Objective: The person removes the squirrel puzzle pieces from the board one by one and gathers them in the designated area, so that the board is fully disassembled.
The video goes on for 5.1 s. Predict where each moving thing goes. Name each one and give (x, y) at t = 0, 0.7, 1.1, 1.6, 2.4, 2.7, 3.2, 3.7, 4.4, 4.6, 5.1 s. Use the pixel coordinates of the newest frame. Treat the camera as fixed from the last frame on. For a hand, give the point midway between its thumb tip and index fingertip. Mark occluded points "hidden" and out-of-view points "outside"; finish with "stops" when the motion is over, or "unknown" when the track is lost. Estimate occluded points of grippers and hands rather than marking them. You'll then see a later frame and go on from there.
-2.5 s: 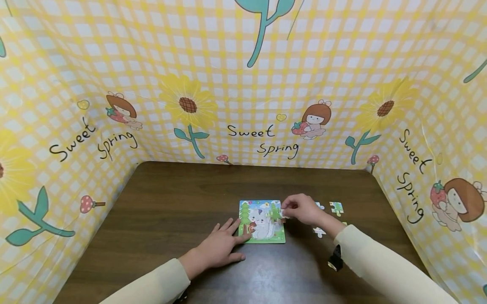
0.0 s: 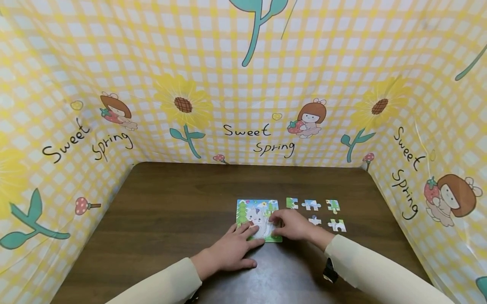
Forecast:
corner puzzle piece with white tail and grass: (275, 234) (274, 233) (273, 232) (279, 232) (336, 247) (342, 250) stops
right hand: (263, 226) (260, 225) (261, 224) (270, 223) (325, 239) (331, 242) (330, 242) (330, 241) (285, 222) (270, 221) (255, 224)

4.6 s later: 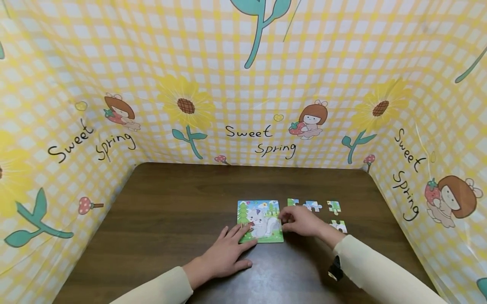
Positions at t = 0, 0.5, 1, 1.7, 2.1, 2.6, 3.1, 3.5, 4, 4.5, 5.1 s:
puzzle piece with white squirrel body: (260, 234) (260, 234) (260, 233) (260, 233) (259, 232) (260, 230) (290, 229) (316, 241) (321, 247) stops
right hand: (272, 222) (257, 225) (253, 226) (252, 227) (252, 227) (252, 226) (281, 223) (306, 234) (310, 241) (309, 242) (300, 233)

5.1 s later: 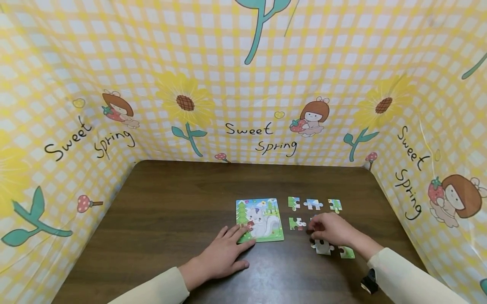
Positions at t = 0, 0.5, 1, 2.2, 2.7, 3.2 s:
corner puzzle piece with tree trunk and grass: (243, 231) (243, 231) (243, 231) (245, 231) (272, 229) (299, 238)
right hand: (301, 232) (258, 226) (242, 229) (241, 226) (265, 223) (288, 229)

